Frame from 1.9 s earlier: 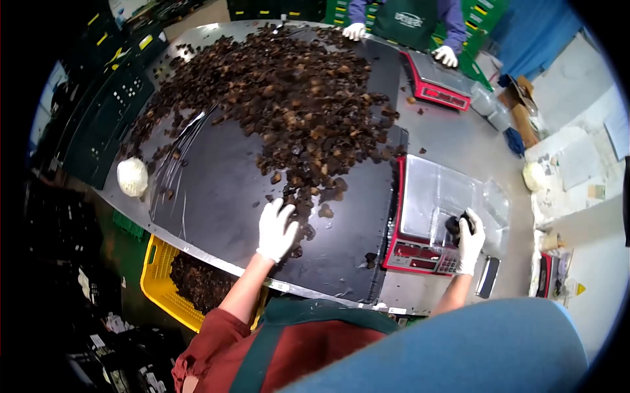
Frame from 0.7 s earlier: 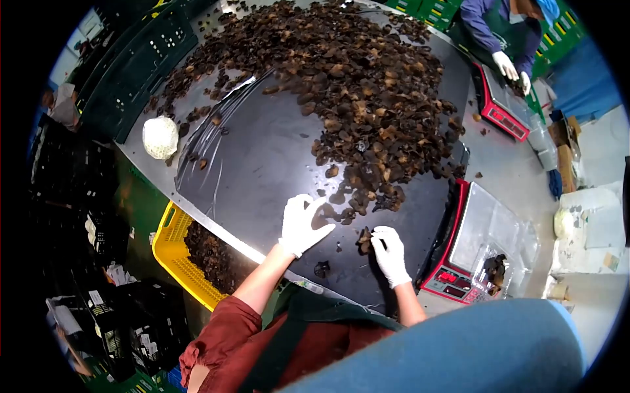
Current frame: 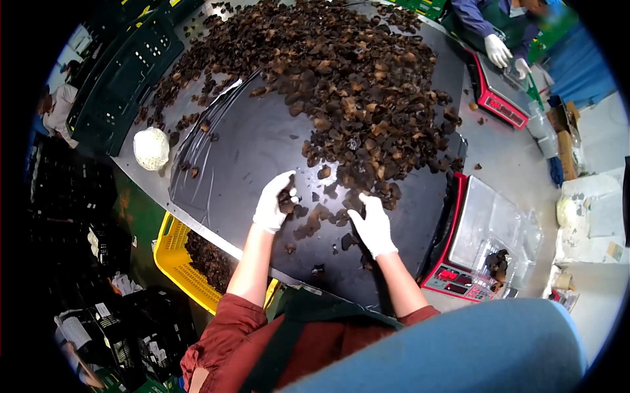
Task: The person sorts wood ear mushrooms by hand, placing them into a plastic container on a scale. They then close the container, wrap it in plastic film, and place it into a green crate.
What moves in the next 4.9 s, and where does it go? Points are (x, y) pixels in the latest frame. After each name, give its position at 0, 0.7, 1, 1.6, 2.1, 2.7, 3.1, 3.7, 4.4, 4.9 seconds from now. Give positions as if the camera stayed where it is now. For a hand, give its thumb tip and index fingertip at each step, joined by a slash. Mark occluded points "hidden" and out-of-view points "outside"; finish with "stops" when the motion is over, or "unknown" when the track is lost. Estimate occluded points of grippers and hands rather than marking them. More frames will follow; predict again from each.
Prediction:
handful of wood ear mushrooms: (286, 199) (305, 206) (266, 211) (288, 213) (301, 239) (450, 263) (507, 269) hidden hidden hidden
handful of wood ear mushrooms: (355, 205) (364, 230) (373, 239) (373, 246) (373, 251) (488, 288) (511, 271) hidden hidden hidden
handful of wood ear mushrooms: hidden hidden hidden hidden hidden hidden hidden (371, 262) (352, 284) (498, 263)
left hand: (287, 179)/(293, 175) (315, 207)/(318, 200) (258, 196)/(271, 192) (290, 220)/(288, 201) (301, 242)/(298, 233) (469, 252)/(469, 242) (507, 278)/(512, 255) (284, 231)/(283, 225) (357, 296)/(356, 274) (304, 244)/(290, 214)
right hand: (354, 211)/(364, 200) (364, 224)/(362, 222) (368, 226)/(367, 222) (318, 229)/(312, 217) (373, 235)/(361, 238) (493, 280)/(493, 271) (508, 271)/(518, 260) (371, 271)/(375, 260) (355, 278)/(349, 268) (516, 263)/(522, 256)

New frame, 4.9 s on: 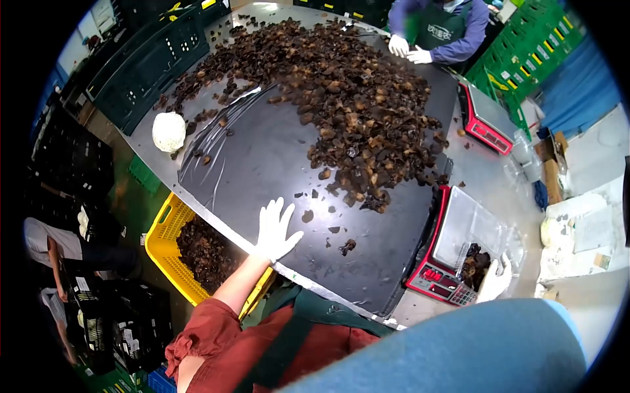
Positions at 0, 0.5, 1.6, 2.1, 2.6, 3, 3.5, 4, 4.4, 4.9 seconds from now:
handful of wood ear mushrooms: hidden (386, 208) (393, 232) (381, 194) (374, 191) (392, 251) (495, 272) (498, 268) hidden hidden
handful of wood ear mushrooms: hidden hidden (301, 183) (353, 197) (316, 180) (336, 193) (458, 242) (476, 267) hidden hidden
left hand: (300, 234)/(291, 205) (348, 247)/(352, 229) (315, 180)/(315, 176) (353, 206)/(352, 195) (322, 189)/(321, 173) (338, 195)/(337, 188) (463, 255)/(461, 243) (462, 289)/(483, 245) (442, 251)/(447, 228) (454, 278)/(469, 256)
right hand: (498, 261)/(503, 256) (386, 210)/(388, 200) (401, 231)/(396, 214) (378, 187)/(378, 179) (372, 184)/(369, 179) (402, 239)/(396, 237) (495, 274)/(500, 268) (503, 298)/(506, 290) (495, 292)/(498, 284) (495, 278)/(502, 269)

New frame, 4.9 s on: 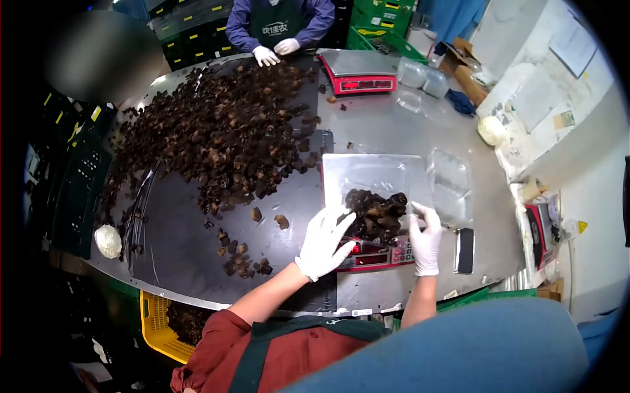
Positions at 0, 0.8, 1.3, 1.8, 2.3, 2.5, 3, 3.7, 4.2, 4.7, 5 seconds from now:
clear plastic clamshell container: (376, 202) (371, 203) (376, 203) (376, 215) (371, 230) (365, 263) (395, 278) (453, 389) (449, 386) (446, 385) hidden
left hand: (351, 244)/(351, 216) (317, 235)/(317, 215) (291, 234)/(279, 211) (335, 227)/(337, 228) (328, 247)/(330, 234) (332, 258)/(340, 227) (352, 310)/(376, 306) (371, 275)/(387, 260) (368, 264)/(376, 255) (366, 262)/(373, 256) (377, 276)/(380, 271)
right hand: (412, 218)/(415, 204) (388, 221)/(388, 213) (413, 192)/(418, 182) (406, 238)/(410, 226) (395, 258)/(400, 250) (401, 264)/(404, 260) (413, 302)/(414, 287) (450, 392)/(460, 378) (455, 383)/(457, 376) (453, 382)/(453, 378) (453, 381)/(459, 378)

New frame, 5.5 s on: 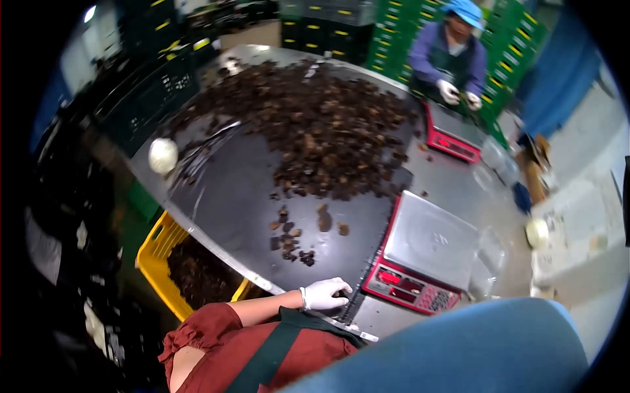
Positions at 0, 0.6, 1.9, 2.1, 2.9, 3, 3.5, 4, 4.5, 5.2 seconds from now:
clear plastic clamshell container: hidden (444, 240) (439, 253) stops
handful of wood ear mushrooms: hidden hidden (338, 213) (330, 216) (330, 250) (330, 255) (320, 262) (451, 261) (445, 263) (445, 263)
left hand: (346, 302)/(348, 292) (296, 285)/(294, 274) (289, 217)/(286, 205) (281, 205)/(281, 201) (286, 236)/(284, 232) (286, 232)/(286, 230) (312, 263)/(311, 233) (269, 237)/(258, 215) (297, 247)/(292, 217) (148, 246)/(148, 243)
right hand: (485, 306)/(490, 302) (489, 271)/(492, 270) (330, 208)/(332, 199) (316, 211)/(324, 207) (321, 230)/(316, 228) (323, 234)/(317, 233) (320, 249)/(314, 244) (440, 253)/(453, 247) (322, 239)/(335, 220) (241, 242)/(239, 230)

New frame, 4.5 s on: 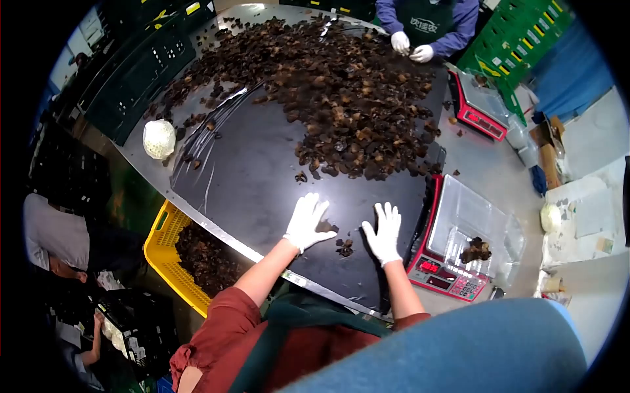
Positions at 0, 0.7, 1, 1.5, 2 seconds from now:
left hand: (331, 236)/(324, 202) (156, 248)/(155, 243) (194, 201)/(191, 192) (277, 120)/(266, 109) (344, 112)/(346, 103)
right hand: (360, 227)/(373, 206) (271, 241)/(267, 227) (276, 255)/(278, 244) (404, 172)/(411, 167) (380, 131)/(387, 123)

